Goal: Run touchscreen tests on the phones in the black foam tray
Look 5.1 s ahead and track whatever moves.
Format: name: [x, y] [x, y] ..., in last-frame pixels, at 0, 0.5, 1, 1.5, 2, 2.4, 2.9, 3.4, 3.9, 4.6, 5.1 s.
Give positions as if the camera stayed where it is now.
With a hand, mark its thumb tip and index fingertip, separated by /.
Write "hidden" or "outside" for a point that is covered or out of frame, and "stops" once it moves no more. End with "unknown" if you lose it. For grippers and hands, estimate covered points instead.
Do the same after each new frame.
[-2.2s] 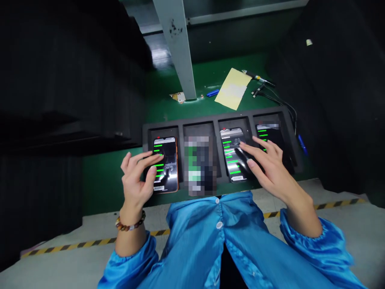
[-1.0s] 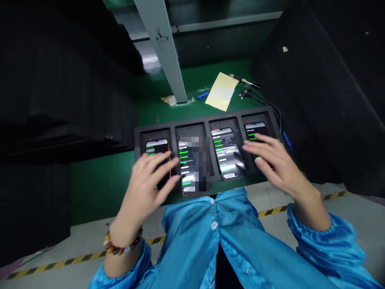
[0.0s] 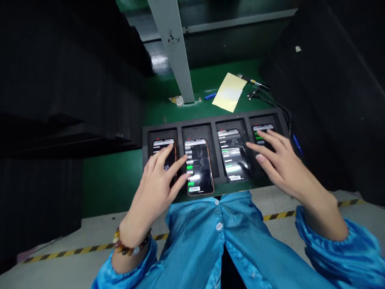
left hand: [186, 174]/[188, 156] [180, 175]/[181, 156] [166, 182]/[166, 167] [165, 180]/[155, 159] [154, 175]/[157, 162] [150, 180]/[158, 173] [145, 181]/[153, 173] [149, 190]/[156, 184] [150, 187]/[157, 181] [149, 187]/[156, 180] [139, 190]/[150, 183]
right hand: [259, 159]/[248, 144] [245, 157]/[236, 144] [247, 176]/[237, 162] [251, 168]/[242, 152] [259, 164]/[250, 149] [258, 164]/[250, 149] [261, 163]/[252, 148] [262, 164]/[253, 148] [259, 164]/[250, 149] [214, 175]/[199, 169] [211, 175]/[197, 171]

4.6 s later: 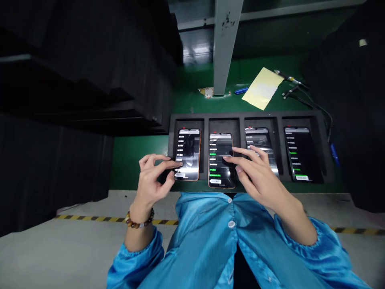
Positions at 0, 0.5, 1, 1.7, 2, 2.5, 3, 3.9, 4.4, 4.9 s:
left hand: [172, 171]/[179, 166] [165, 172]/[173, 167] [172, 169]/[180, 165] [164, 168]/[172, 161] [169, 167]/[177, 160] [173, 154]/[177, 143] [180, 152]/[172, 134] [178, 151]/[173, 136] [177, 153]/[173, 136] [180, 155]/[174, 136]
right hand: [240, 170]/[224, 162] [236, 169]/[221, 164] [236, 172]/[221, 165] [236, 166]/[223, 159] [237, 162]/[224, 154] [254, 162]/[240, 151] [241, 174]/[227, 164] [238, 172]/[224, 162] [233, 175]/[220, 166] [234, 170]/[221, 161]

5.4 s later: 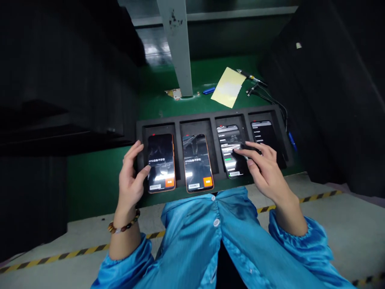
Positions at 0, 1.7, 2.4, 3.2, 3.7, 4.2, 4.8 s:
short black adapter cable: hidden [209, 225] [163, 199] [161, 201] [169, 196] [166, 196] [166, 196]
short black adapter cable: hidden hidden hidden hidden hidden [182, 211] [204, 199]
left hand: [150, 164]/[144, 146] [148, 147]/[153, 137] [148, 149]/[156, 138] [155, 149]/[155, 139] [152, 148]/[155, 138] [150, 149]/[151, 135] [198, 145]/[199, 129]
right hand: [250, 160]/[237, 151] [232, 223]/[213, 211] [167, 203]/[171, 201] [165, 201]/[171, 204] [180, 200]/[173, 197] [191, 235]/[180, 233] [211, 202]/[202, 195]

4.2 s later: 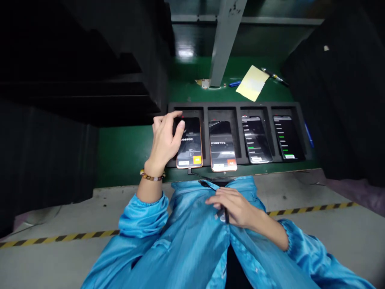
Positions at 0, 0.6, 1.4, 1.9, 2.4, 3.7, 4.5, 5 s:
short black adapter cable: [208, 185] [225, 178] [224, 177] [227, 175] stops
short black adapter cable: hidden hidden hidden [276, 187] [265, 168] [262, 164] [265, 163] [265, 163]
left hand: [183, 125]/[182, 115] [225, 127]/[225, 115] [233, 128]/[228, 115] [247, 137]/[249, 126] [263, 123]/[259, 113] [269, 128]/[262, 114] [181, 112]/[177, 105] [168, 123]/[162, 118]
right hand: [216, 207]/[205, 204] [231, 183]/[223, 176] [232, 181]/[221, 175] [266, 179]/[256, 181] [267, 172]/[261, 174] [261, 169]/[257, 165] [312, 151]/[302, 135] [312, 140]/[294, 130]

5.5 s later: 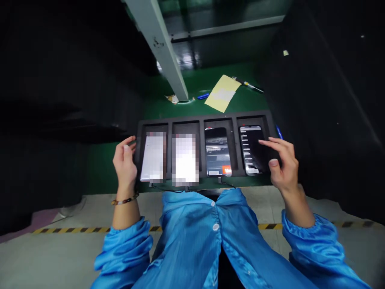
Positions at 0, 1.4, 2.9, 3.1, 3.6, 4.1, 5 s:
blue pen: [280, 134] [280, 134] [168, 201] [150, 197] [151, 188] [154, 188] [196, 194]
left hand: [125, 146]/[132, 139] [150, 175]/[155, 162] [128, 160]/[142, 150] stops
right hand: [271, 162]/[263, 144] [207, 170]/[194, 161] [173, 200]/[186, 176] [151, 182]/[154, 181] [147, 179]/[155, 187] [148, 179]/[159, 186] [187, 181]/[199, 195]

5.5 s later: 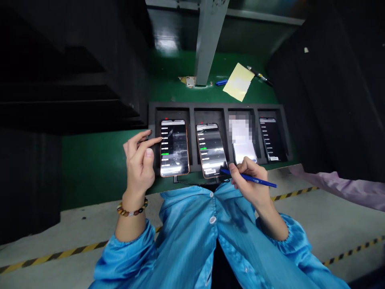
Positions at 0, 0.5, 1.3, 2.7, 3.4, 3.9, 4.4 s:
blue pen: [249, 178] [278, 172] [286, 171] [245, 183] [239, 169] [239, 169] [236, 162]
right hand: [230, 165]/[243, 179] [259, 156]/[266, 170] [276, 160]/[267, 151] [229, 176]/[220, 170] [227, 163]/[216, 158] [226, 163]/[215, 158] [224, 160]/[215, 148]

